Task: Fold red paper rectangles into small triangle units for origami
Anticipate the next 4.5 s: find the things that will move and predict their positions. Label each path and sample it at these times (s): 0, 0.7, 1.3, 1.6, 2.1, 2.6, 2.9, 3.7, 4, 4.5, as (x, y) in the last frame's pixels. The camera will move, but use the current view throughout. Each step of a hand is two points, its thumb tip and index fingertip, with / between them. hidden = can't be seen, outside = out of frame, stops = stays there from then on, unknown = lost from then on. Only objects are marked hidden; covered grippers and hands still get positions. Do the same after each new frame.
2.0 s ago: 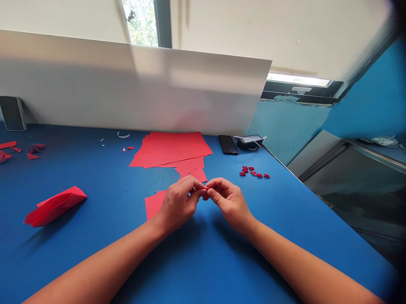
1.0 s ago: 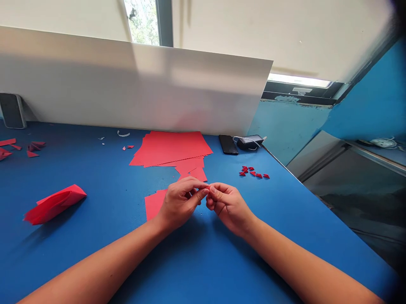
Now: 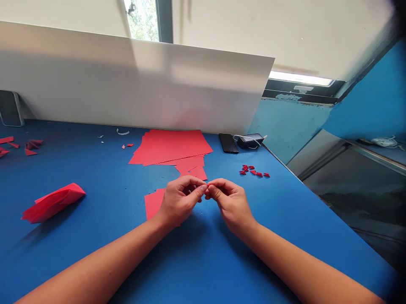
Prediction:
tiny folded red paper triangle: (207, 186) (207, 188) (205, 190) (205, 187) (206, 189) (203, 188) (205, 190) (206, 189) (205, 189) (207, 195)
left hand: (208, 187)/(208, 190) (205, 187)/(203, 192) (206, 194)/(200, 206) (203, 189)/(203, 201) (201, 188)/(198, 200) (203, 192)/(199, 200) (207, 193)/(202, 203) (208, 191)/(207, 207) (207, 189)/(205, 203) (212, 200)/(199, 209)
right hand: (209, 186)/(208, 187) (209, 188)/(206, 190) (208, 191)/(205, 194) (208, 189)/(205, 191) (208, 190)/(209, 193) (207, 192)/(204, 192) (208, 194)/(206, 194) (209, 190)/(206, 194) (209, 191)/(208, 193) (208, 195)/(209, 199)

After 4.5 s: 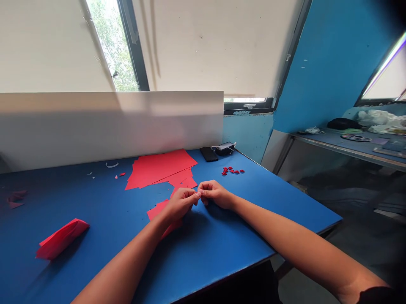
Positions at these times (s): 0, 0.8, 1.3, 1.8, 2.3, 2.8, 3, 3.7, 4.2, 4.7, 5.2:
tiny folded red paper triangle: (198, 193) (198, 193) (198, 193) (199, 191) (200, 189) (197, 185) (225, 169) (229, 172) hidden hidden hidden
red paper sheet: (158, 212) (158, 212) (158, 212) (158, 212) (158, 212) (158, 212) (158, 212) (158, 212) (158, 212) (168, 218) (167, 216)
small red paper rectangle: (178, 187) (178, 187) (178, 187) (178, 187) (178, 187) (178, 187) (178, 187) (178, 187) (178, 187) (179, 192) (187, 195)
left hand: (202, 195)/(195, 206) (202, 191)/(198, 206) (202, 190)/(197, 204) (203, 191)/(199, 202) (203, 191)/(200, 202) (198, 189)/(198, 193) (197, 191)/(198, 190) (196, 190)/(197, 190) (166, 211)/(158, 195) (168, 217)/(162, 209) (171, 211)/(168, 200)
right hand: (199, 193)/(201, 197) (199, 192)/(200, 196) (199, 191)/(200, 194) (199, 189)/(201, 191) (200, 187)/(202, 191) (201, 184)/(200, 185) (224, 170)/(224, 172) (230, 173)/(229, 174) (204, 191)/(202, 192) (189, 203)/(183, 190) (191, 203)/(187, 189)

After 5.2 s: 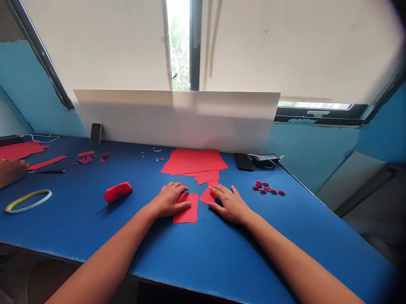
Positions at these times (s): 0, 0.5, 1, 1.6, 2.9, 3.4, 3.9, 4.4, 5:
red paper sheet: (186, 208) (184, 208) (185, 207) (192, 200) (222, 188) (230, 194) stops
small red paper rectangle: (209, 195) (210, 197) (229, 208) stops
small red paper rectangle: (213, 183) (205, 185) (222, 196) (222, 196) (222, 196) hidden hidden hidden hidden
left hand: (190, 205)/(190, 194) (187, 203)/(189, 189) (187, 203)/(181, 192) (197, 196)/(197, 183) (218, 190)/(219, 191) (222, 191)/(219, 200) (220, 187)/(215, 197) stops
right hand: (210, 205)/(210, 189) (210, 201)/(207, 188) (230, 195)/(229, 181) (224, 205)/(223, 187) (232, 196)/(227, 196) (234, 190)/(238, 181) (237, 186)/(233, 186) stops

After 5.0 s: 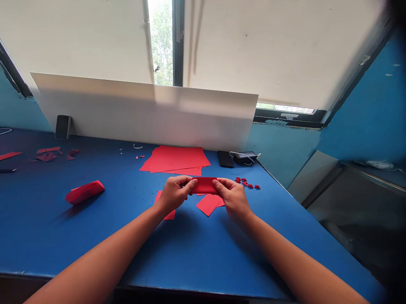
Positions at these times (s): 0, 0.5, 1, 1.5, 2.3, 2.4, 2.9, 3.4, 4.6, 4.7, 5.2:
red paper sheet: (204, 185) (205, 185) (205, 185) (205, 186) (205, 185) (205, 185) (205, 186) (203, 189) (200, 188) (200, 188) (199, 192)
left hand: (197, 181)/(194, 191) (197, 181)/(193, 191) (196, 181)/(197, 187) (198, 182)/(197, 187) (197, 182)/(197, 188) (197, 181)/(196, 189) (197, 181)/(195, 189) (195, 184)/(194, 189) (205, 193)/(207, 189) (206, 194)/(208, 191) (203, 194)/(206, 192)
right hand: (214, 181)/(212, 180) (215, 180)/(211, 180) (216, 180)/(212, 179) (216, 180)/(212, 179) (216, 180)/(212, 179) (216, 180)/(212, 179) (216, 180)/(212, 180) (214, 183)/(213, 187) (210, 187)/(207, 191) (210, 187)/(206, 190) (209, 188)/(208, 198)

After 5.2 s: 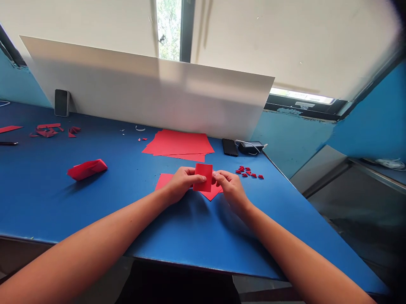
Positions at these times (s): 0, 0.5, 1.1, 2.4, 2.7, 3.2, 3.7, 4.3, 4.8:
red paper sheet: (203, 177) (204, 177) (204, 177) (204, 177) (205, 178) (210, 172) (220, 165) (226, 164) (225, 164)
left hand: (207, 179)/(210, 178) (208, 178)/(211, 178) (209, 179)/(210, 179) (200, 166)/(206, 177) (201, 167)/(203, 178) (204, 148)/(210, 155) (219, 165)/(214, 174) (217, 163)/(215, 170) (219, 169)/(215, 175)
right hand: (214, 174)/(212, 184) (211, 178)/(210, 184) (210, 178)/(211, 184) (211, 179)/(213, 185) (211, 180)/(213, 185) (215, 173)/(217, 178) (224, 168)/(224, 172) (229, 165)/(228, 168) (229, 165)/(229, 168)

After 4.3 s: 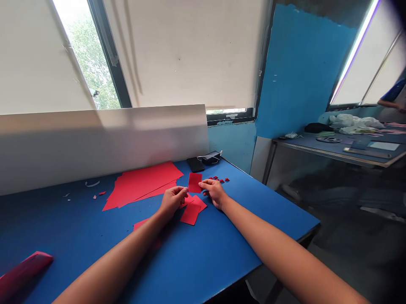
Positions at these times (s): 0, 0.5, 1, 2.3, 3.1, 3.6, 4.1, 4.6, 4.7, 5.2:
red paper sheet: (195, 183) (194, 183) (194, 183) (186, 183) (186, 187) (191, 183) stops
left hand: (187, 187)/(188, 193) (191, 191)/(190, 198) (190, 190)/(189, 197) (190, 191)/(185, 197) (191, 193)/(187, 199) (187, 191)/(183, 198) (188, 192)/(185, 197) (185, 190)/(181, 195) (185, 190)/(181, 195) (184, 188)/(184, 186)
right hand: (198, 183)/(198, 185) (198, 183)/(199, 185) (197, 184)/(199, 186) (188, 195)/(189, 196) (191, 194)/(193, 196) (197, 189)/(199, 191) (193, 191)/(195, 192) (200, 181)/(202, 183) (200, 179)/(201, 181) (196, 183)/(198, 181)

